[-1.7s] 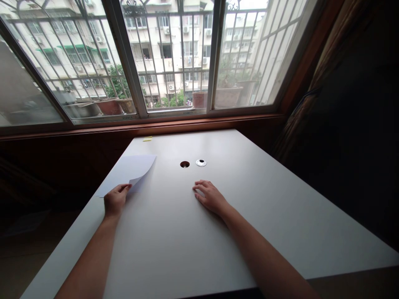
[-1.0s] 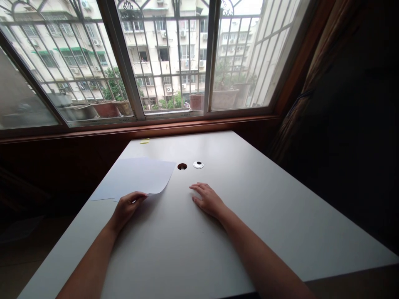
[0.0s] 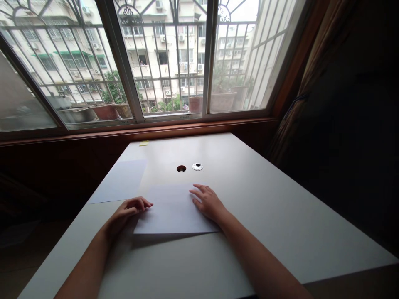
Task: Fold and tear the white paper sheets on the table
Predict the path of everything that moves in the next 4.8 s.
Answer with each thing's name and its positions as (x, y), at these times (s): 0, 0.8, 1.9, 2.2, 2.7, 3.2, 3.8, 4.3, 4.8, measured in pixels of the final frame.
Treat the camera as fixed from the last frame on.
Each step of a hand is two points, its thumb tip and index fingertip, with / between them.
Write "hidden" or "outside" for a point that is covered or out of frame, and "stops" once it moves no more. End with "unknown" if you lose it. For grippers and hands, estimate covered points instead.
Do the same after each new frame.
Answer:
white paper sheet: (178, 209) (180, 209) (180, 209) (180, 209) (180, 209) (177, 213) (183, 208) (188, 211) (188, 214)
thin stack of white paper: (120, 180) (119, 180) (124, 177) (131, 180) (132, 185) (133, 184) (119, 186) (116, 187) (113, 188)
left hand: (141, 210)/(142, 211) (130, 197)/(126, 190) (113, 189)/(112, 191) (128, 193)/(126, 192) (140, 203)/(137, 207) (150, 203)/(149, 191) (130, 200)/(127, 193) (130, 198)/(126, 191) (127, 194)/(124, 189)
right hand: (195, 199)/(190, 192) (196, 200)/(192, 193) (196, 200)/(192, 193) (196, 200)/(192, 193) (196, 200)/(192, 193) (194, 202)/(190, 195) (200, 198)/(195, 193) (206, 195)/(200, 192) (205, 195)/(200, 192)

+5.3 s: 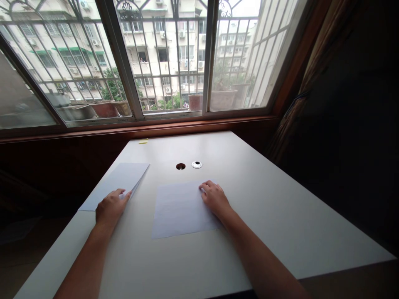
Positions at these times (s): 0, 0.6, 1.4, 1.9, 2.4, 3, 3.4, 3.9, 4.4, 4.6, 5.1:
white paper sheet: (188, 208) (188, 208) (188, 208) (188, 208) (188, 208) (168, 191) (175, 203) (196, 222) (205, 222) (202, 216) (177, 205)
white paper sheet: (120, 181) (127, 177) (178, 191) (186, 197) (206, 195) (232, 189) (229, 197) (221, 196) (218, 193) (214, 189) (217, 208)
left hand: (129, 193)/(125, 192) (122, 190)/(122, 188) (156, 207)/(163, 205) (162, 216)/(170, 216) (170, 216)/(178, 206) (164, 205)/(166, 199) (164, 218)/(173, 215) (176, 226)/(182, 210) (176, 203)/(180, 193) (176, 194)/(177, 183) (164, 188)/(165, 179)
right hand: (205, 193)/(200, 189) (204, 192)/(200, 185) (214, 177)/(213, 173) (219, 176)/(221, 173) (223, 177)/(229, 166) (257, 181)/(269, 173) (248, 180)/(256, 171) (239, 179)/(241, 170) (233, 174)/(235, 165) (230, 171)/(234, 163) (231, 183)/(232, 170)

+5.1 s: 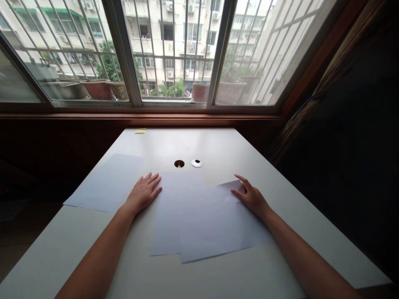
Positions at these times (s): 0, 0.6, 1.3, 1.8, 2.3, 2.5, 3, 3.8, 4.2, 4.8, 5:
white paper sheet: (175, 212) (188, 232) (195, 243) (197, 244) (197, 248) (197, 248) (197, 248) (197, 248) (197, 248) (190, 240) (183, 236)
white paper sheet: (218, 218) (215, 202) (204, 203) (204, 204) (203, 204) (203, 204) (203, 205) (202, 205) (202, 205) (196, 201) (195, 200)
left hand: (161, 188)/(161, 177) (165, 195)/(167, 184) (165, 199)/(169, 188) (166, 199)/(170, 186) (166, 198)/(170, 185) (166, 198)/(170, 185) (167, 199)/(171, 185) (167, 199)/(169, 183) (167, 199)/(169, 182) (173, 181)/(171, 171) (176, 178)/(176, 173)
right hand: (234, 190)/(237, 176) (236, 182)/(238, 172) (225, 180)/(226, 169) (224, 180)/(225, 171) (224, 181)/(224, 171) (224, 181)/(224, 171) (223, 182)/(222, 173) (192, 194)/(191, 179) (192, 194)/(191, 179) (191, 182)/(185, 171) (191, 180)/(187, 165)

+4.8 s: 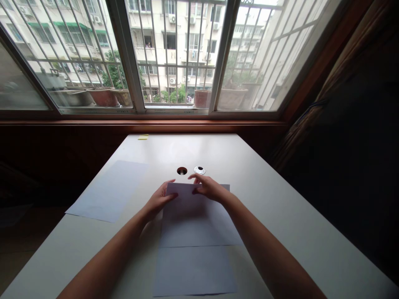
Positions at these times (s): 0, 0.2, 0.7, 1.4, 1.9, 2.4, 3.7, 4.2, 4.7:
white paper sheet: (195, 256) (188, 251) (187, 253) (187, 258) (189, 259) (189, 258) (186, 259) stops
right hand: (195, 192)/(188, 180) (194, 190)/(190, 173) (220, 185)/(223, 174) (220, 187)/(219, 178) (220, 186)/(219, 179) (220, 186)/(219, 179) (220, 188)/(218, 187) (219, 188)/(218, 187) (215, 190)/(212, 187)

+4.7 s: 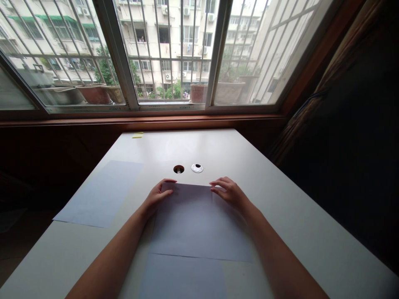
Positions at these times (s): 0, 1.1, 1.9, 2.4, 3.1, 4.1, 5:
white paper sheet: (184, 267) (178, 269) (182, 232) (188, 226) (188, 226) (185, 267) (186, 264)
white paper sheet: (199, 219) (197, 224) (209, 201) (213, 197) (213, 199) (199, 222) (200, 217)
left hand: (174, 190)/(175, 182) (173, 186)/(175, 182) (175, 191)/(175, 175) (175, 196)/(176, 176) (174, 196)/(178, 180) (174, 186)/(173, 174) (169, 183)/(173, 181)
right hand: (213, 189)/(210, 186) (208, 192)/(206, 192) (226, 182)/(225, 180) (232, 180)/(230, 176) (232, 181)/(230, 177) (212, 190)/(207, 188) (216, 188)/(211, 186)

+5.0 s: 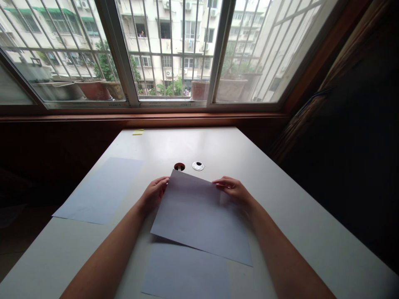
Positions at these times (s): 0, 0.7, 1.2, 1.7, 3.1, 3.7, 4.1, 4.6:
white paper sheet: (187, 262) (184, 266) (183, 266) (183, 267) (179, 270) stops

